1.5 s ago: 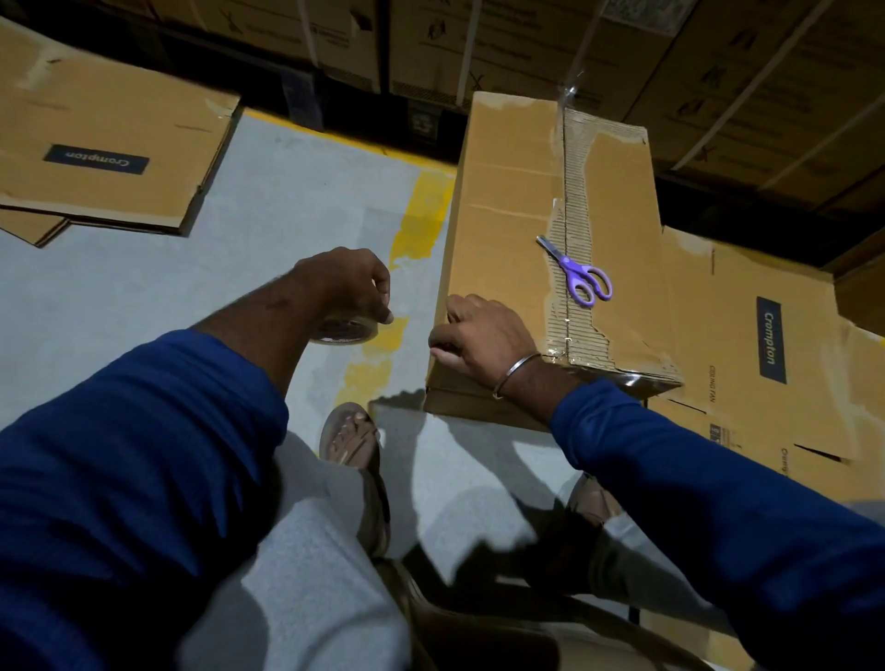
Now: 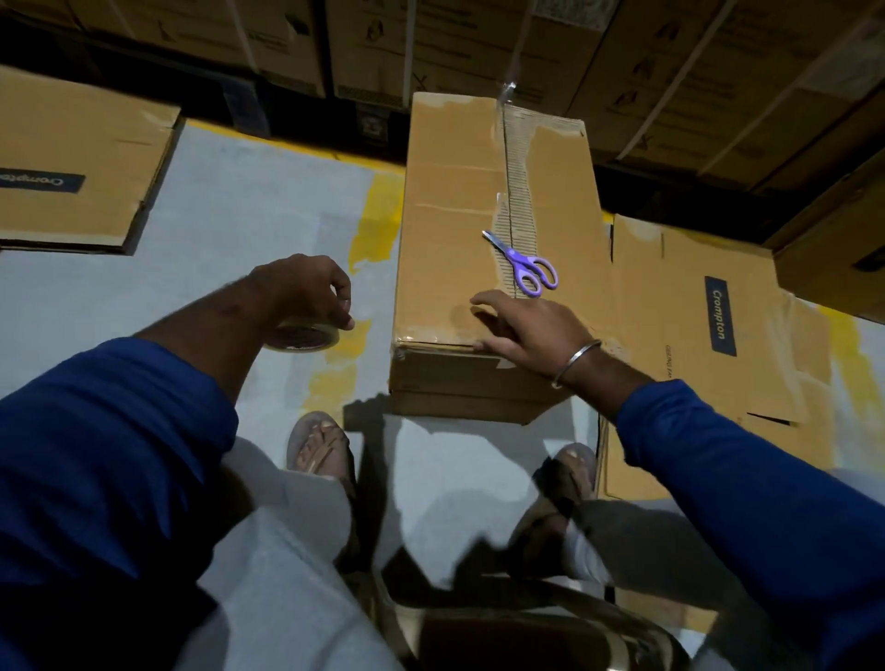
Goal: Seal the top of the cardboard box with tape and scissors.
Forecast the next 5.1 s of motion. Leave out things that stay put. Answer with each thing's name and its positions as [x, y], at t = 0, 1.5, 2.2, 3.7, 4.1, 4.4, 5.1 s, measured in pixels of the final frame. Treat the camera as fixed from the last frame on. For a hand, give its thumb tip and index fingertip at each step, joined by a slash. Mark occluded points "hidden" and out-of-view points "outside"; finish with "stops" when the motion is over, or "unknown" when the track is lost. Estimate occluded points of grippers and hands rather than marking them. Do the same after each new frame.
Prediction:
taped brown cardboard box: [501, 249] [501, 249] [501, 249] [501, 249] [501, 249] [501, 249] [462, 261]
purple-handled scissors: [520, 263] [520, 263] [520, 263] [581, 247] [608, 236] [608, 234] [562, 179]
roll of clear tape: [300, 332] [326, 330] [335, 330] [367, 306] [369, 305] [371, 312] [509, 423]
left hand: [351, 328]/[335, 314] [378, 330]/[366, 317] [385, 332]/[373, 320] [390, 277]/[378, 276] [387, 267]/[385, 271] [378, 275]/[383, 274] [499, 388]/[489, 391]
right hand: [479, 336]/[478, 294] [591, 368]/[628, 356] [621, 385]/[630, 328] [590, 254]/[601, 262] [605, 253]/[613, 261] [599, 250]/[600, 261] [564, 195]/[570, 198]

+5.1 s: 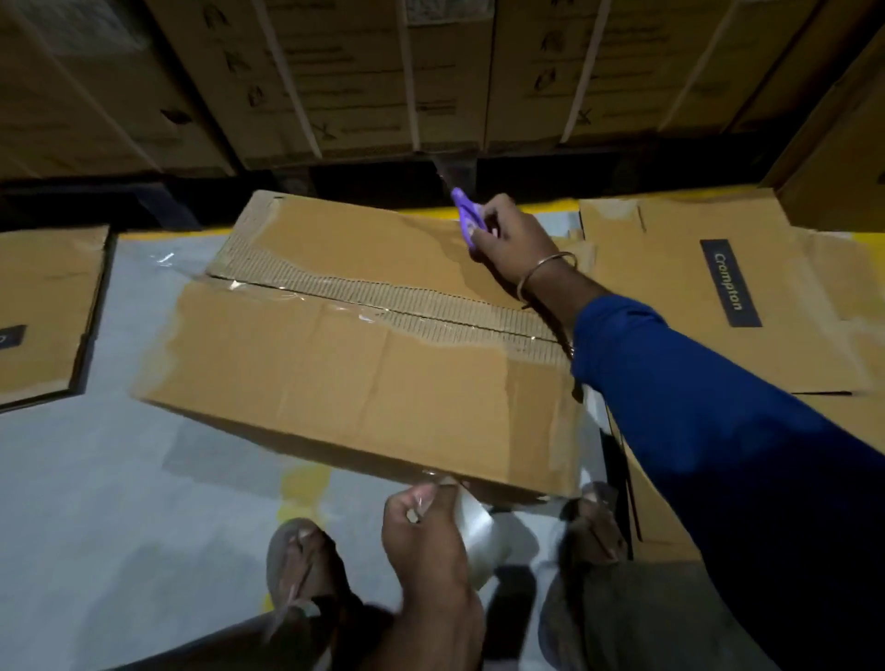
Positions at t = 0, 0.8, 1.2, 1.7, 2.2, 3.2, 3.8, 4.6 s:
taped brown cardboard box: [373, 339] [414, 344] [415, 339] [410, 279] [418, 288] stops
purple-handled scissors: [465, 210] [437, 491] [453, 450] [548, 170] [406, 295] [472, 289] stops
roll of clear tape: [467, 533] [362, 217] [358, 213] [261, 271] [236, 352] [262, 417] [265, 417] [258, 423]
left hand: [449, 486]/[436, 495] [397, 190]/[389, 174] [390, 201]/[390, 193] [285, 240]/[276, 242] [246, 299]/[233, 301] [268, 362]/[260, 358] [272, 360]/[263, 357] [270, 366]/[261, 364]
right hand: [472, 228]/[483, 227] [387, 506]/[400, 533] [412, 454]/[428, 477] [518, 185]/[527, 214] [432, 317]/[430, 303] [423, 409]/[409, 364] [411, 415]/[414, 393] [417, 475]/[412, 467]

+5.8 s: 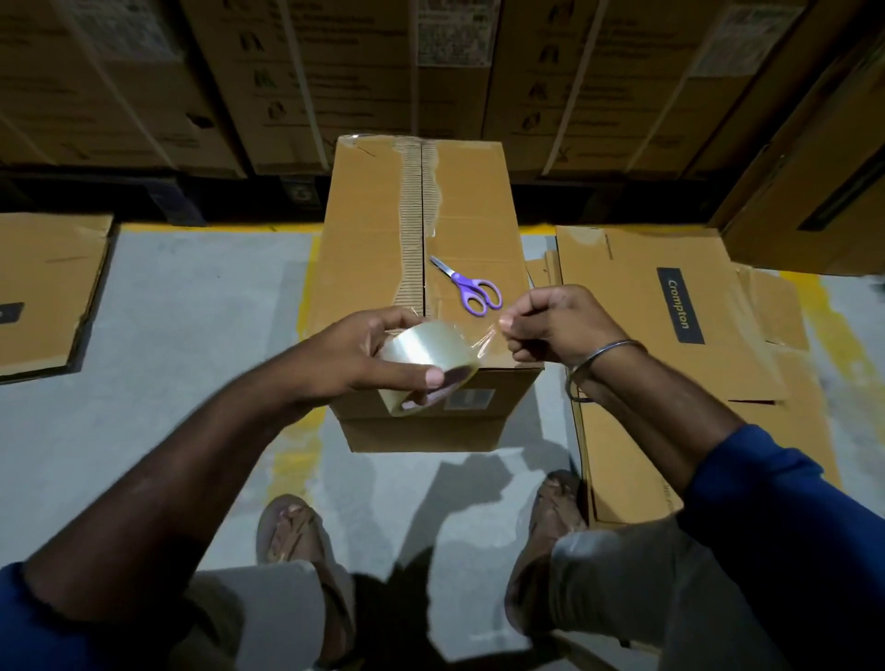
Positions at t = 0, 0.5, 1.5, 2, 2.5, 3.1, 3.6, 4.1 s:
roll of clear tape: [426, 367] [189, 409] [224, 375] [223, 376] [219, 380] stops
left hand: [434, 384]/[440, 346] [233, 388]/[212, 402] [270, 361]/[271, 345] [272, 365]/[270, 359] stops
right hand: [503, 330]/[505, 333] [643, 372]/[636, 372] [549, 393]/[542, 387] [568, 360]/[578, 347] [364, 402]/[397, 349] [288, 429]/[290, 377] [361, 389]/[345, 385] [516, 395]/[501, 400]

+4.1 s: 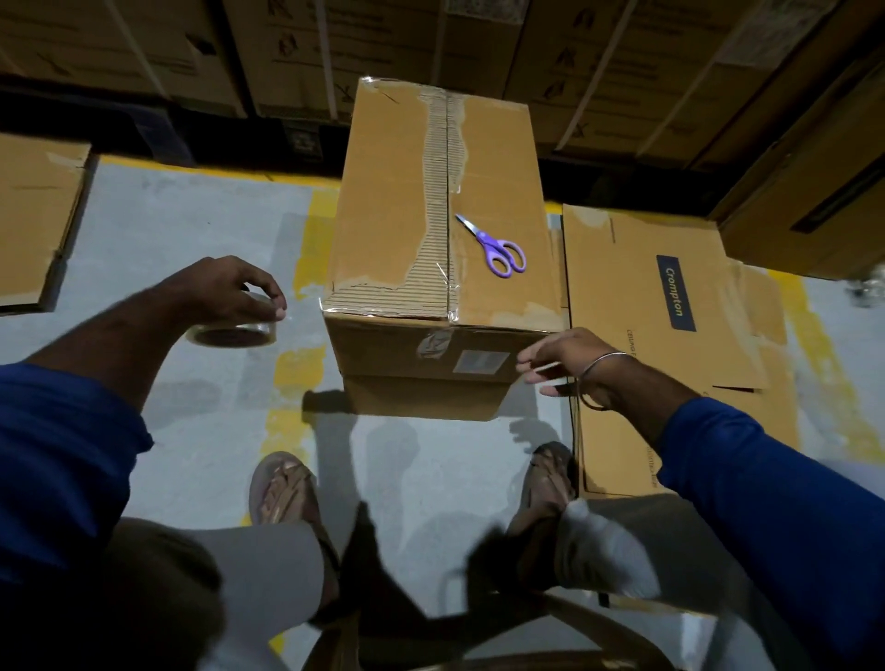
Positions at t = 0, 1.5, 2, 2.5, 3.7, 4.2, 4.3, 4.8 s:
purple-handled scissors: [492, 246] [479, 253] [317, 397] [285, 355] [286, 342] [287, 388] [301, 371] [435, 244]
roll of clear tape: [232, 327] [230, 325] [233, 320] [231, 326] [229, 324] [205, 324] [208, 320] [224, 312]
left hand: [285, 312]/[282, 312] [281, 318]/[276, 310] [278, 312]/[272, 299] [275, 318]/[272, 310] [268, 322]/[269, 312] [249, 312]/[241, 303] [249, 299]/[240, 293] [265, 288]/[255, 284]
right hand: [537, 361]/[521, 364] [494, 268]/[513, 263] [294, 428]/[307, 435] [255, 361]/[274, 386] [262, 348]/[277, 374] [272, 413]/[298, 420] [299, 392]/[324, 389] [453, 258]/[457, 252]

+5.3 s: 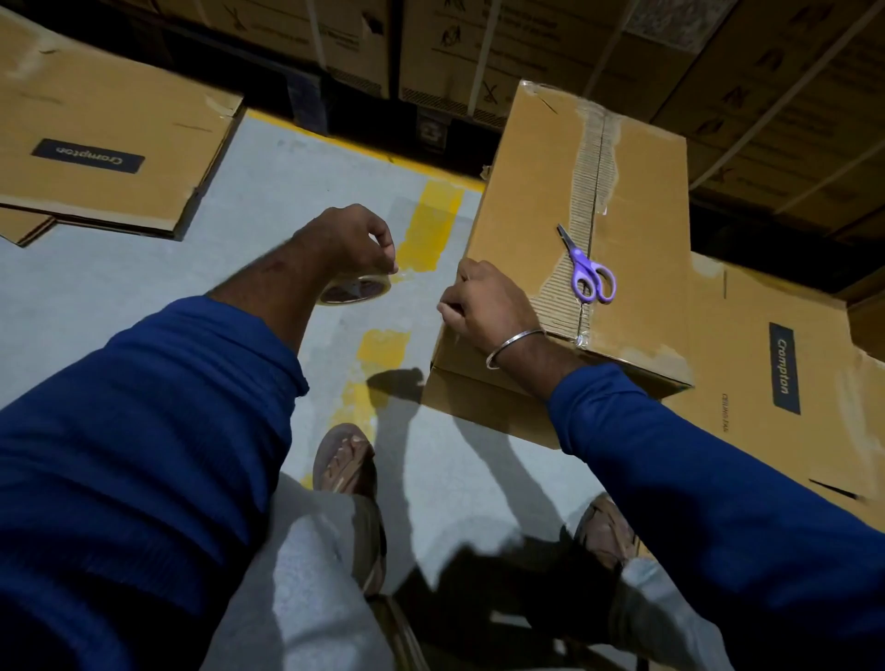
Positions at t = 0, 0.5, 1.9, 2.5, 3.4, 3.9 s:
roll of clear tape: [354, 284] [356, 285] [533, 340] [575, 344] [503, 346] [485, 324]
left hand: [395, 266]/[387, 260] [393, 272]/[393, 266] [594, 319]/[579, 314] [638, 325]/[614, 309] [565, 282]/[546, 319] [550, 255]/[527, 301]
right hand: [442, 305]/[453, 310] [484, 285]/[481, 280] [593, 326]/[595, 347] [639, 312]/[633, 322] [632, 269]/[622, 260] [596, 285]/[607, 301]

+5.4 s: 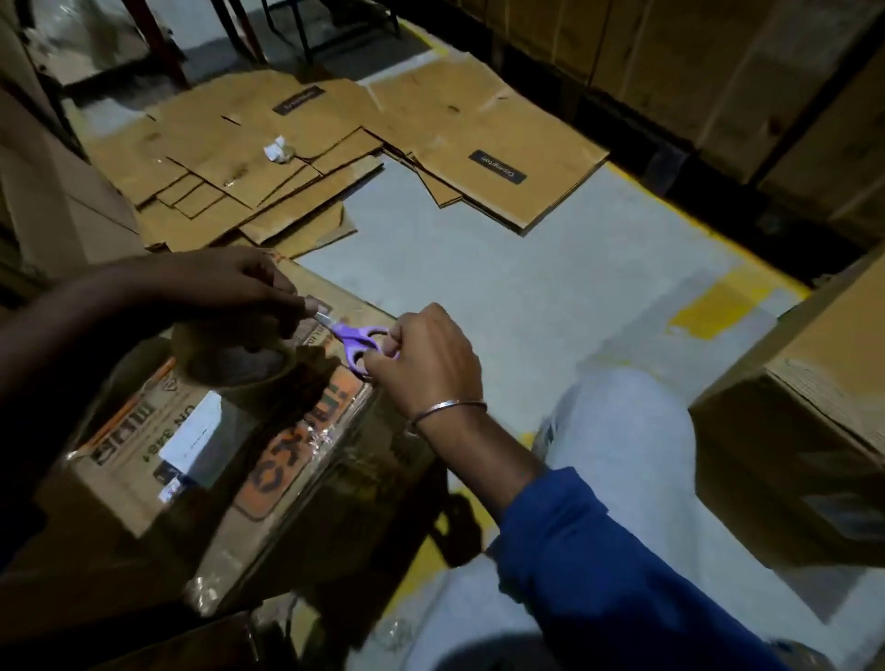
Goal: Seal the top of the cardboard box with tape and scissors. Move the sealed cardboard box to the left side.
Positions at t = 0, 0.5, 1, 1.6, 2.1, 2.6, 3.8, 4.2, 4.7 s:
taped brown cardboard box: [819, 415] [819, 415] [819, 415] [819, 415] [819, 415] [819, 415] [819, 415] [834, 385] [850, 369]
purple-handled scissors: [351, 339] [341, 338] [343, 339] [371, 341] [353, 341] [370, 343] hidden hidden hidden
roll of clear tape: hidden hidden [235, 351] [272, 357] [256, 357] [266, 360] hidden hidden hidden
right hand: [368, 350]/[390, 344] [359, 366]/[358, 339] [359, 358]/[350, 322] [423, 329]/[405, 303] [395, 334]/[377, 310] [438, 320]/[412, 292] outside outside outside

